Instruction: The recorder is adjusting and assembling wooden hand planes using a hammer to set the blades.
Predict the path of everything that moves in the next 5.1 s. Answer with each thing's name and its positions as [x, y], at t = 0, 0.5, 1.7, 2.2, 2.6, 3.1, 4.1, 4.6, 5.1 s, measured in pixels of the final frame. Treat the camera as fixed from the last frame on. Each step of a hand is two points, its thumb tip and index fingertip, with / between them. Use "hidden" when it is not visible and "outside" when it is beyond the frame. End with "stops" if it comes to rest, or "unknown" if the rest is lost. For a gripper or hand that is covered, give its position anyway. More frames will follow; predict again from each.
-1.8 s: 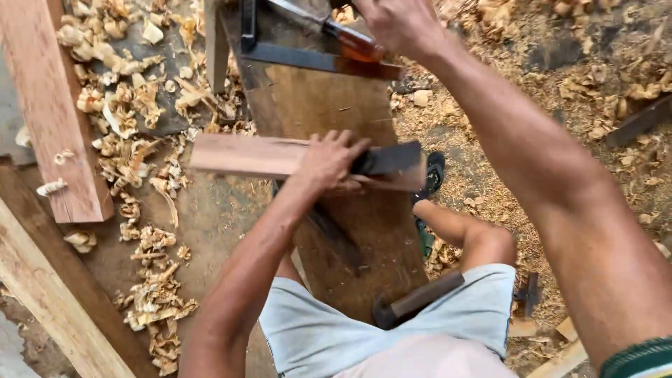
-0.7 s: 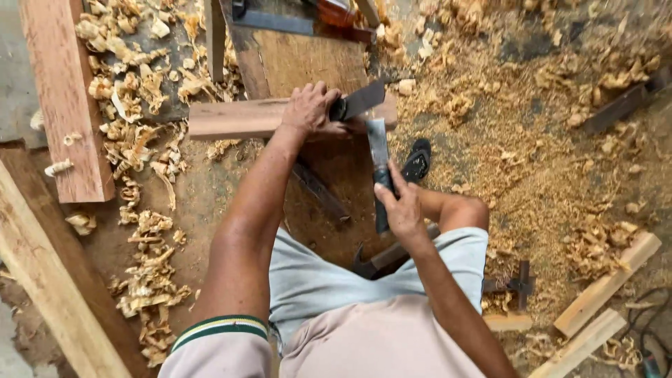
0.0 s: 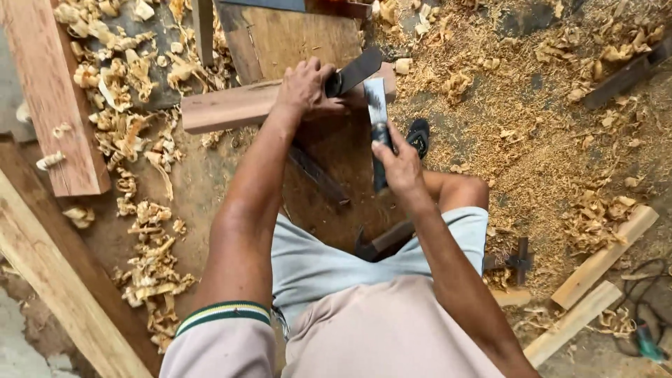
wooden hand plane: [289, 100] [285, 97] [285, 108] [283, 103] [283, 99] [282, 99] [304, 261] [321, 319] [280, 307]
black-handled wide chisel: [379, 130] [375, 125] [374, 147] [378, 143] [376, 141] [391, 88] [381, 186] [383, 189] [393, 200]
left hand: [342, 118]/[331, 78] [341, 112]/[333, 74] [337, 110]/[331, 70] [338, 115]/[329, 73] [337, 110]/[328, 67] [338, 116]/[329, 70] [283, 189]/[334, 209] [297, 251]/[349, 267] [280, 262]/[292, 256]
right hand: [375, 157]/[388, 132] [373, 148]/[387, 124] [371, 151]/[384, 127] [374, 152]/[390, 127] [373, 151]/[385, 127] [385, 104]/[401, 81] [378, 207]/[390, 182] [382, 208]/[405, 177] [391, 217]/[397, 191]

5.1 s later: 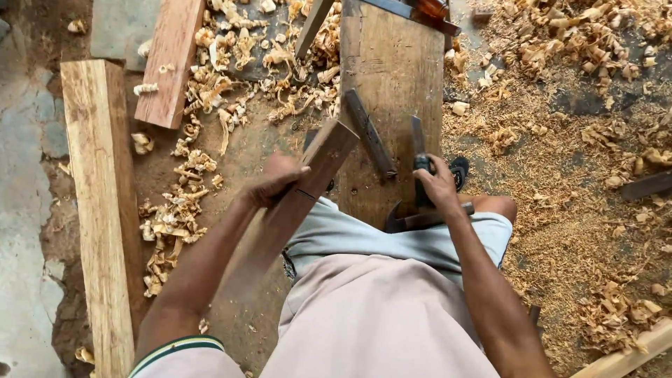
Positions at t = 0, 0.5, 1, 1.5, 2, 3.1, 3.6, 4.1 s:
wooden hand plane: [288, 212] [273, 215] [279, 216] [279, 208] [279, 207] stops
black-handled wide chisel: [421, 160] [375, 205] [369, 214] [365, 206] [364, 206] [361, 202] [361, 203] [361, 192]
left hand: [306, 166]/[314, 176] [317, 178]/[313, 179] [318, 172]/[318, 172] [321, 165]/[324, 169] stops
right hand: [414, 174]/[427, 155] [377, 226]/[380, 200] [369, 234]/[371, 202] [364, 226]/[365, 197] [363, 223]/[366, 195] [360, 225]/[363, 196] [360, 225]/[362, 198] [358, 210]/[361, 183]

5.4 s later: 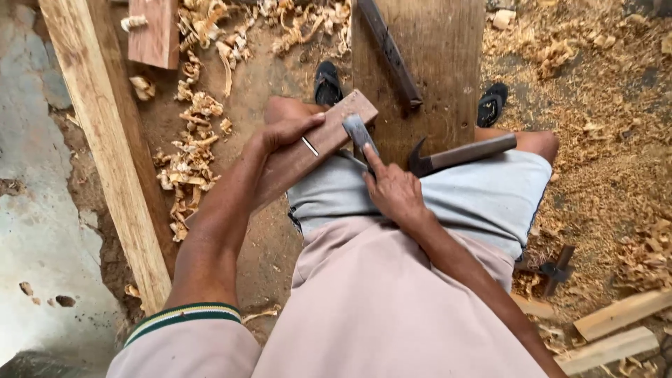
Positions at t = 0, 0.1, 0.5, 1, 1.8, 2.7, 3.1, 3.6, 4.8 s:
wooden hand plane: [286, 160] [289, 160] [286, 166] [281, 166] [283, 168] [285, 162] [286, 168] [272, 144] [349, 161]
black-handled wide chisel: [368, 151] [369, 143] [367, 159] [371, 159] [371, 162] [369, 152] [366, 127] [386, 162] [392, 150]
left hand: [326, 116]/[332, 113] [325, 114]/[332, 117] [328, 116]/[332, 109] [322, 115]/[330, 111] [326, 123]/[329, 115] [325, 119]/[329, 113] [322, 118]/[325, 121] [244, 96]/[258, 81] [258, 220]/[267, 219]
right hand: [365, 180]/[369, 145] [366, 170]/[370, 136] [366, 178]/[367, 142] [372, 181]/[373, 147] [372, 184]/[370, 150] [368, 179]/[369, 146] [364, 151]/[365, 118] [364, 180]/[377, 169] [407, 166]/[392, 137]

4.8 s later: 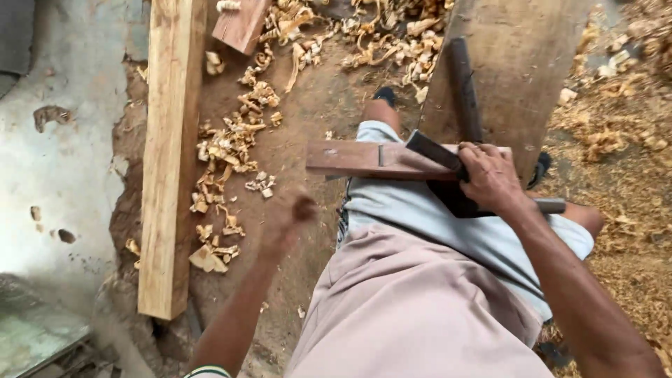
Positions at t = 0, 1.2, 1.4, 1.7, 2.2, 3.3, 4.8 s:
wooden hand plane: [410, 162] [444, 120] [444, 120] [443, 122] [446, 117] [442, 121] [440, 123]
black-handled wide chisel: [454, 163] [393, 174] [386, 168] [387, 170] [391, 158] [382, 170] [449, 175]
left hand: [301, 190]/[308, 194] [341, 114]/[350, 121] [342, 112]/[351, 121] [342, 112]/[350, 120] [345, 111]/[354, 120] [346, 109]/[353, 117] [372, 132]/[350, 125]
right hand: [463, 182]/[458, 151] [387, 199]/[395, 162] [380, 198]/[387, 161] [381, 195]/[388, 160] [381, 186]/[389, 152] [379, 194]/[386, 158] [446, 194]/[462, 154]

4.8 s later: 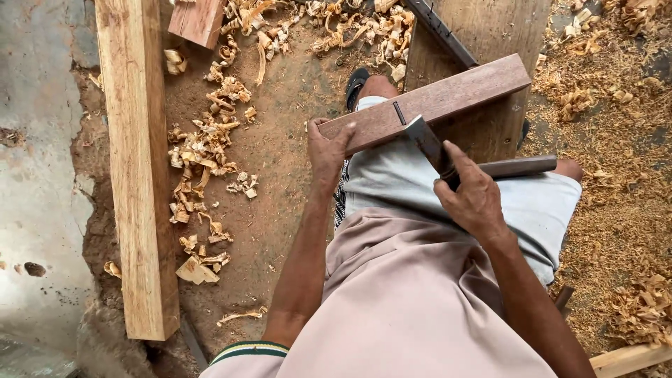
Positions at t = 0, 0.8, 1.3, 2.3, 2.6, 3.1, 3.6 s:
black-handled wide chisel: [441, 161] [433, 172] stops
left hand: [354, 125]/[330, 120] [353, 130]/[334, 119] [350, 131]/[333, 119] [352, 127]/[331, 118] [353, 127]/[329, 117] [348, 117]/[330, 118] [337, 132]/[324, 118]
right hand: [441, 181]/[452, 137] [434, 194]/[438, 157] stops

